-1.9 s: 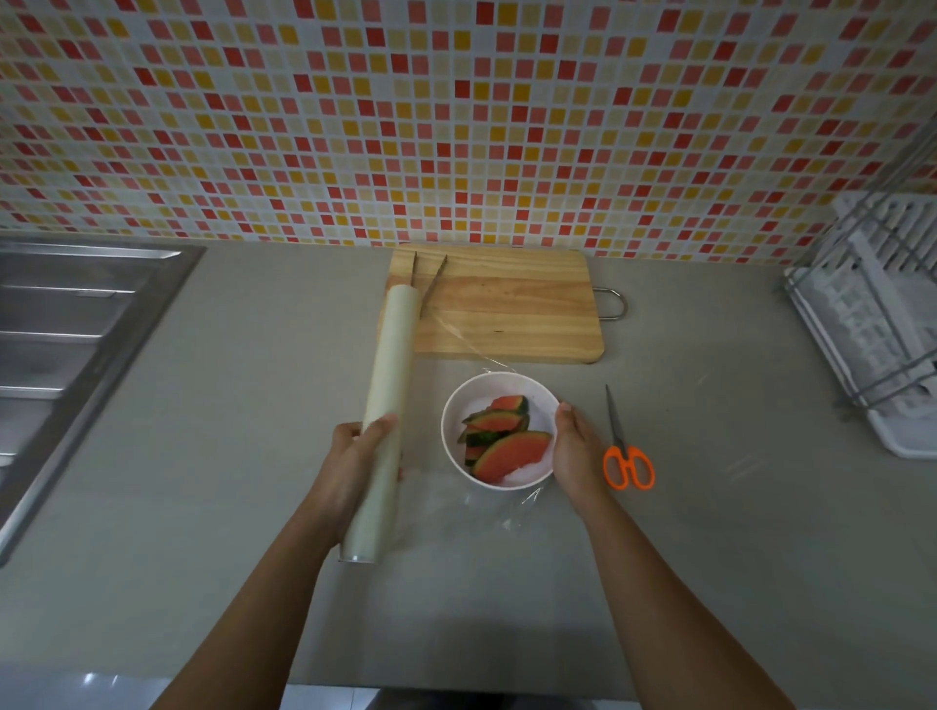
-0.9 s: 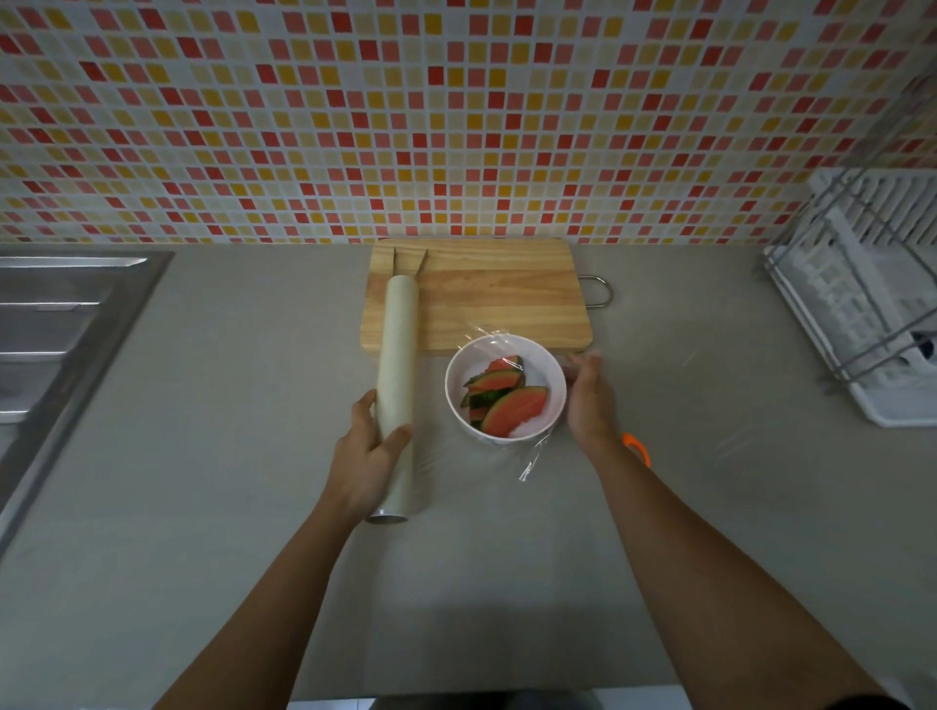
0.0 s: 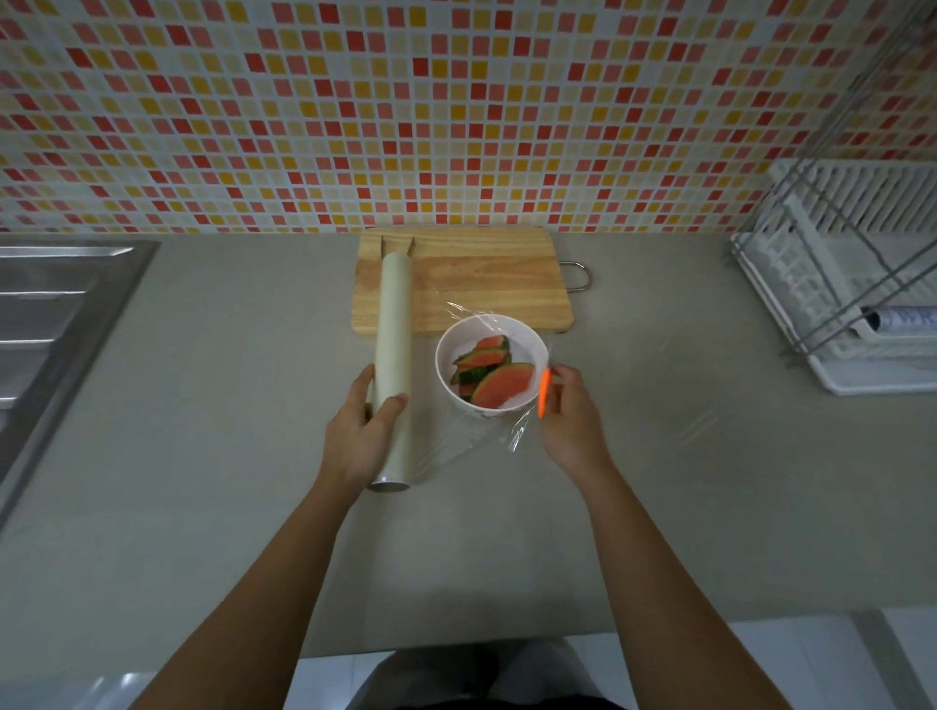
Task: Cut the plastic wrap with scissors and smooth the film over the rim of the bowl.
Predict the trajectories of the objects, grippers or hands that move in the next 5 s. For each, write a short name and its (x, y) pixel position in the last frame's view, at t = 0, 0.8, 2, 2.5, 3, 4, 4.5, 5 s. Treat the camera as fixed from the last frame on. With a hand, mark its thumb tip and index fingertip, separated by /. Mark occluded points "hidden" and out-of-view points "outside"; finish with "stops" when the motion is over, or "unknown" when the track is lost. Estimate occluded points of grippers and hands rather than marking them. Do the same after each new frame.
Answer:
roll of plastic wrap: (392, 369) (391, 361) (388, 359) (387, 361) (388, 366) (389, 373) (385, 382) (374, 400)
orange-handled scissors: (545, 385) (458, 556) (403, 563) (404, 553) (408, 521) (410, 450) (397, 415) (382, 394)
left hand: (398, 394)/(374, 361) (399, 391)/(380, 373) (394, 388)/(375, 368) (393, 391)/(372, 370) (393, 396)/(373, 374) (390, 403)/(375, 380) (386, 410)/(374, 385) (368, 435)/(363, 405)
right hand: (548, 384)/(546, 367) (431, 526)/(443, 525) (400, 543)/(402, 545) (397, 539)/(403, 541) (406, 502)/(413, 522) (408, 446)/(414, 462) (400, 413)/(402, 442) (390, 396)/(380, 430)

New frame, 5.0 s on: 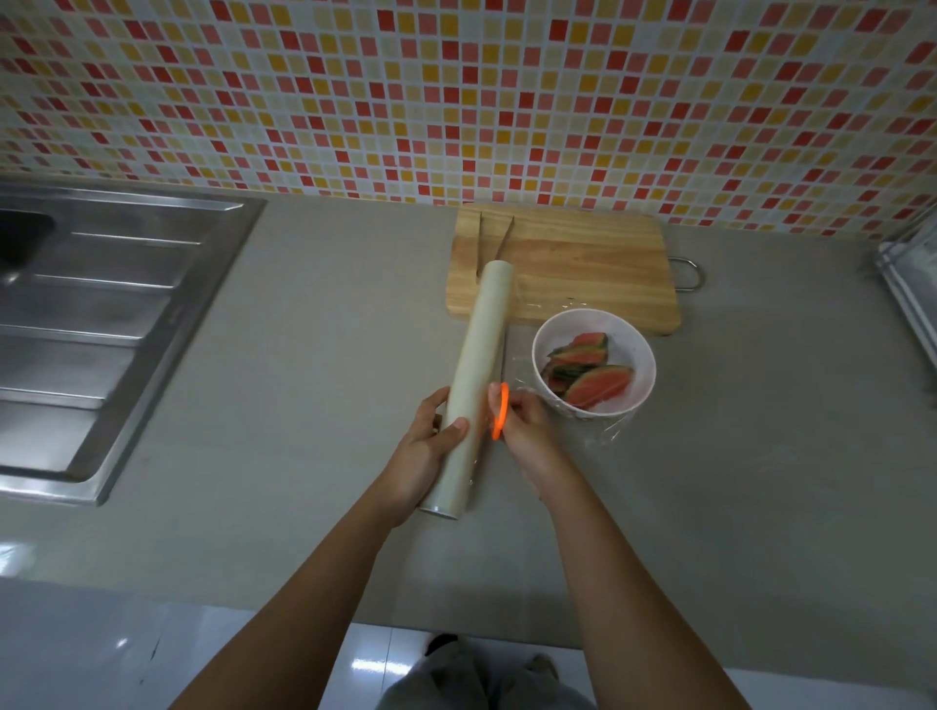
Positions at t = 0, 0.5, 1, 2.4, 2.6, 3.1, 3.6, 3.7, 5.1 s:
roll of plastic wrap: (471, 385) (451, 391) (419, 395) (381, 383) (381, 385) (356, 371) (346, 379) stops
orange-handled scissors: (502, 388) (492, 365) (470, 348) (442, 334) (444, 316) (425, 345) (397, 414) stops
white bowl of watermelon slices: (593, 363) (593, 363) (593, 363) (593, 363) (593, 363) (593, 363) (593, 363) (593, 363) (565, 396)
left hand: (464, 420)/(458, 388) (435, 427)/(436, 395) (399, 426)/(404, 396) (364, 411)/(371, 384) (357, 416)/(371, 387) (340, 400)/(338, 371) (340, 417)/(317, 381) (338, 414)/(311, 379) (499, 319)/(527, 367)
right hand: (487, 383)/(477, 417) (477, 356)/(480, 391) (458, 335)/(465, 371) (424, 323)/(442, 361) (427, 303)/(442, 331) (413, 355)/(424, 372) (395, 421)/(407, 418) (394, 418)/(409, 415) (643, 332)/(604, 392)

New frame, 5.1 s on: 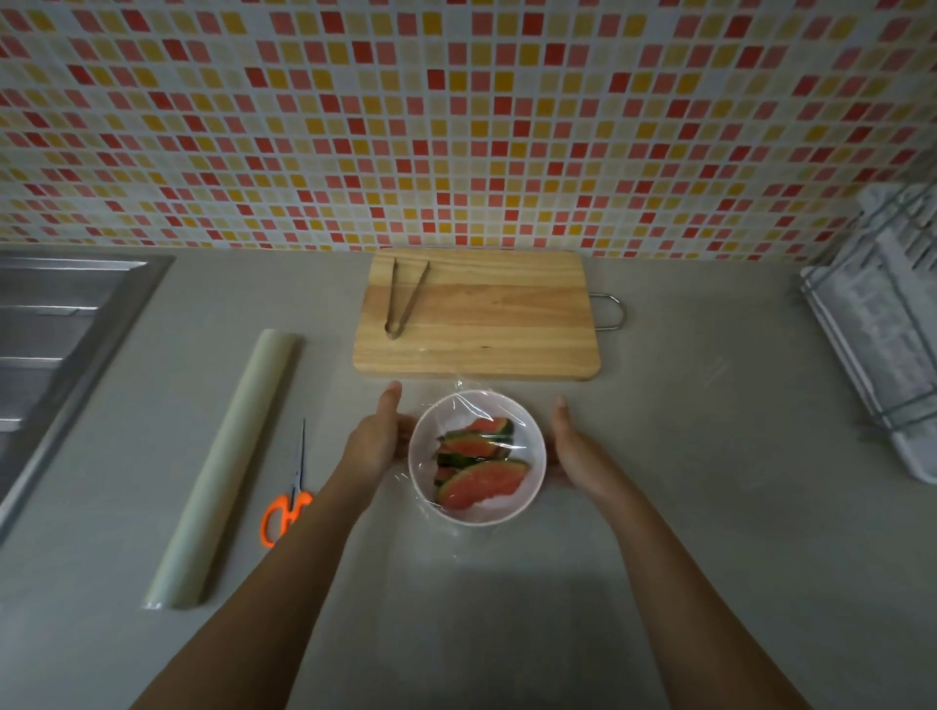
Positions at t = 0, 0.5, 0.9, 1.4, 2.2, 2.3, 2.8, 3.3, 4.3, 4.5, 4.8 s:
left hand: (395, 382)/(433, 430) (410, 377)/(423, 410) (401, 367)/(437, 421) (405, 397)/(420, 427) (424, 421)/(440, 404) (418, 418)/(439, 410) (387, 433)/(382, 409) (441, 386)/(473, 392) (426, 374)/(450, 430) (435, 391)/(452, 424) (444, 394)/(462, 439)
right hand: (546, 388)/(520, 449) (526, 399)/(524, 405) (543, 376)/(533, 390) (523, 378)/(508, 385) (576, 380)/(504, 393) (576, 380)/(506, 393) (560, 370)/(493, 395) (551, 361)/(495, 391) (573, 378)/(548, 433) (573, 387)/(540, 431) (520, 373)/(492, 360)

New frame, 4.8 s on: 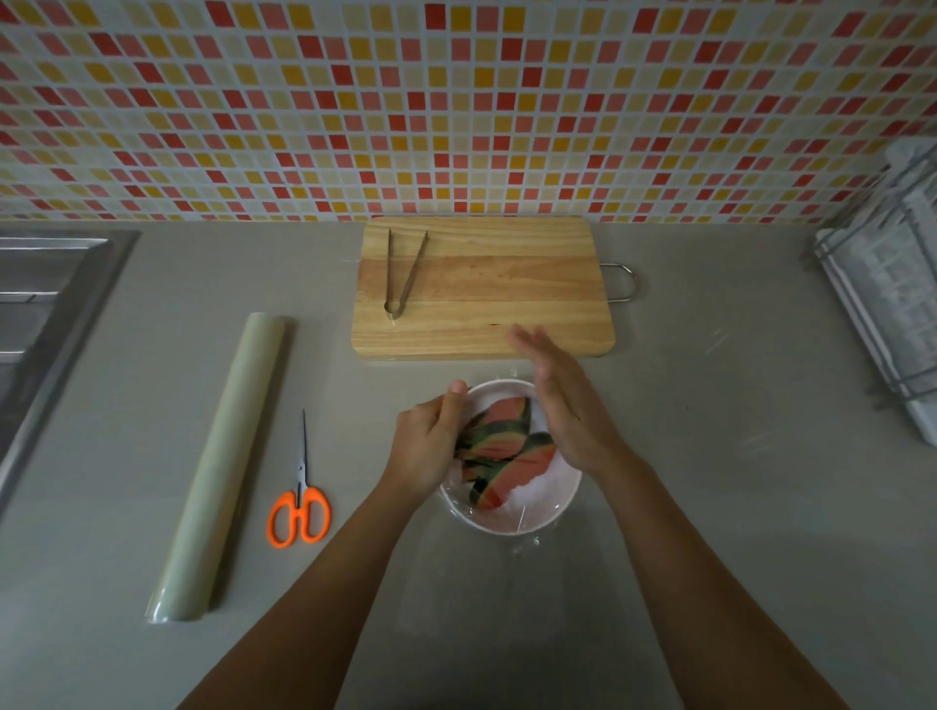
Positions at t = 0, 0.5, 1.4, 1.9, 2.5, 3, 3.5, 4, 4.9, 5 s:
white bowl of watermelon slices: (508, 457) (500, 451) (498, 446) (497, 449) (485, 432) (486, 440) (489, 439) (488, 438) (488, 428) (487, 426)
left hand: (458, 379)/(478, 426) (441, 376)/(459, 431) (375, 380)/(426, 387) (410, 412)/(455, 406) (374, 418)/(406, 412) (388, 418)/(407, 397) (429, 368)/(465, 366) (389, 375)/(421, 361) (388, 384)/(417, 361) (400, 385)/(437, 368)
right hand: (543, 357)/(507, 341) (543, 356)/(495, 409) (590, 363)/(568, 383) (597, 398)/(522, 397) (607, 367)/(565, 361) (591, 387)/(567, 364) (568, 367)/(504, 372) (620, 390)/(566, 369) (597, 435)/(576, 403) (591, 425)/(553, 390)

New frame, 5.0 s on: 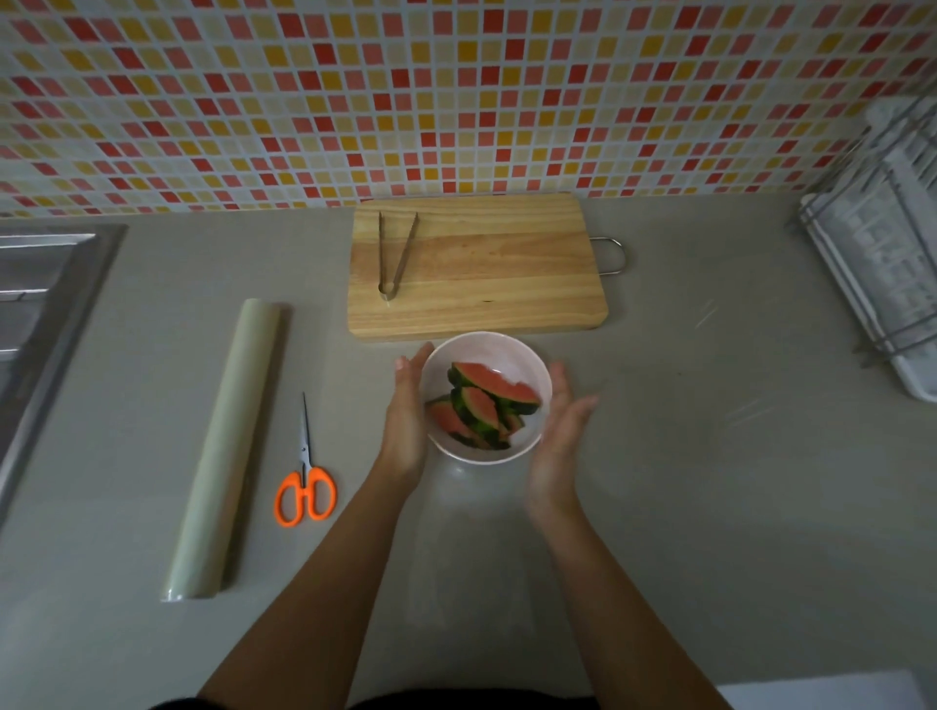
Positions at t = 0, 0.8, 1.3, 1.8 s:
left hand: (399, 361)/(434, 345) (401, 356)/(435, 348) (385, 393)/(423, 374) (387, 364)/(424, 364)
right hand: (588, 392)/(549, 362) (594, 369)/(536, 351) (610, 384)/(578, 359) (586, 371)/(526, 359)

